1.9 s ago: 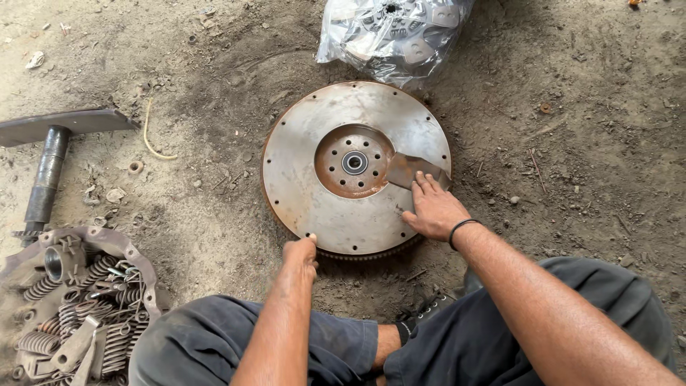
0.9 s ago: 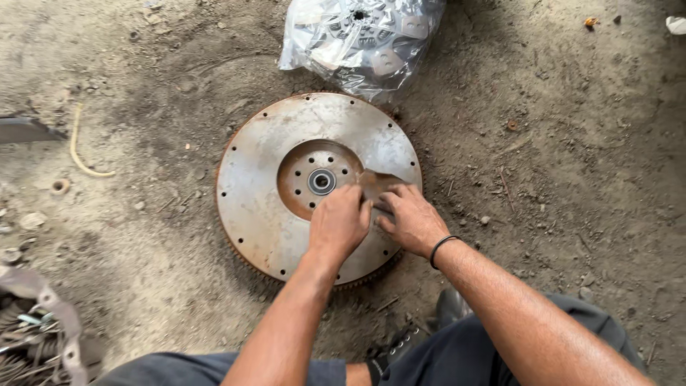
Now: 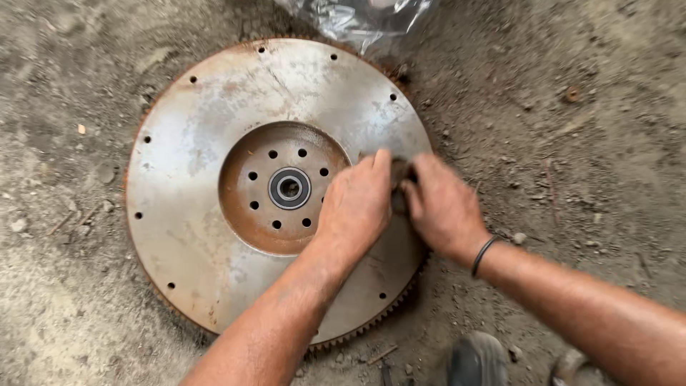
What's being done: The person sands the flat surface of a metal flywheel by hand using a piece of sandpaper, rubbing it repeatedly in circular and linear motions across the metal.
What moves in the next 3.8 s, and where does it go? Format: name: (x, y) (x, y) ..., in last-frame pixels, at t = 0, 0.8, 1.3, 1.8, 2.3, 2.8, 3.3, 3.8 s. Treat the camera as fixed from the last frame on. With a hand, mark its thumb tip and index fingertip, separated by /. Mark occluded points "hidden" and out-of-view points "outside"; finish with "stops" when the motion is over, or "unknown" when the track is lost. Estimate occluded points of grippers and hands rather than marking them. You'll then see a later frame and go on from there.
dark brown sandpaper piece: (399, 182) (429, 199) (409, 149) (403, 141) (413, 239) (421, 202) (414, 144) (419, 174)
left hand: (379, 184)/(381, 169) (408, 211)/(413, 179) (397, 170)/(402, 151) (394, 156)/(394, 138) (400, 257)/(409, 233) (408, 216)/(412, 183) (408, 154)/(412, 139) (400, 186)/(410, 162)
right hand: (405, 185)/(414, 172) (432, 199)/(436, 187) (420, 150)/(435, 144) (412, 138)/(422, 131) (426, 237)/(429, 220) (429, 200)/(436, 187) (428, 144)/(436, 136) (431, 176)/(434, 166)

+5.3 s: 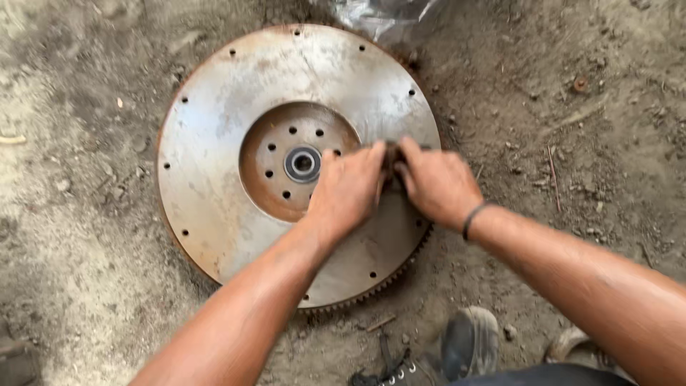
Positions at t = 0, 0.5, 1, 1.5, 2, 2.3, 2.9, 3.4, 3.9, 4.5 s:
dark brown sandpaper piece: (393, 165) (398, 213) (388, 107) (394, 162) (407, 200) (412, 148) (424, 190) (420, 122) (408, 101) (409, 189)
left hand: (378, 172)/(380, 147) (382, 226)/(387, 201) (376, 118)/(376, 97) (374, 177)/(380, 145) (385, 211)/(391, 181) (394, 160)/(400, 137) (405, 203)/(410, 184) (403, 133)/(408, 105) (392, 111)/(397, 92) (387, 206)/(399, 181)
right hand: (400, 166)/(407, 152) (415, 223)/(408, 198) (397, 110)/(401, 95) (408, 168)/(402, 144) (424, 213)/(417, 181) (423, 156)/(422, 137) (432, 198)/(432, 181) (428, 130)/(433, 115) (415, 106)/(415, 88) (426, 201)/(414, 171)

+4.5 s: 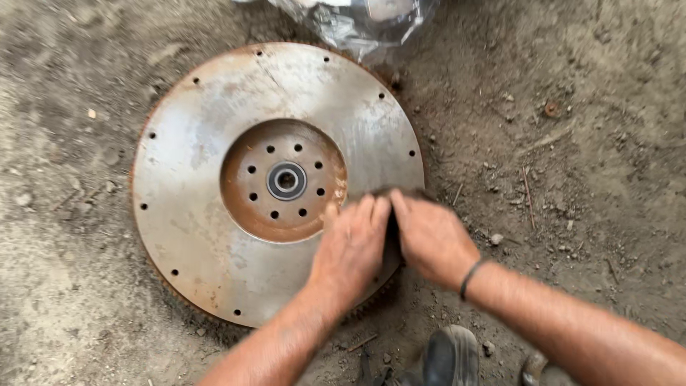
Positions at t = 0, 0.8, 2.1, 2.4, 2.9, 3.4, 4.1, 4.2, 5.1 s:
dark brown sandpaper piece: (392, 211) (390, 213) (376, 162) (376, 221) (375, 174) (380, 143) (389, 178) (387, 143) (386, 115)
left hand: (371, 227)/(382, 203) (373, 227)/(380, 204) (361, 175)/(365, 140) (358, 241)/(367, 217) (359, 185)/(364, 150) (363, 151)/(370, 131) (373, 187)/(381, 162) (371, 151)/(378, 133) (374, 126)/(378, 108)
right hand: (408, 222)/(397, 192) (407, 227)/(398, 195) (392, 174)/(385, 142) (392, 237)/(386, 206) (391, 183)/(384, 150) (392, 156)/(387, 123) (403, 190)/(396, 160) (399, 151)/(393, 129) (399, 127)/(397, 108)

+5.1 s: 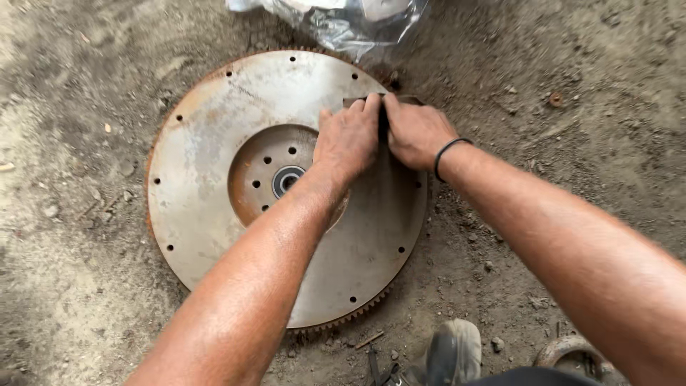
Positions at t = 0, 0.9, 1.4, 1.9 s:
dark brown sandpaper piece: (383, 115) (385, 117) (389, 188) (387, 223)
left hand: (370, 126)/(373, 108) (372, 121)/(373, 107) (373, 195)/(377, 173) (368, 235)/(376, 203)
right hand: (397, 125)/(394, 107) (397, 130)/(397, 101) (403, 198)/(398, 165) (405, 235)/(397, 204)

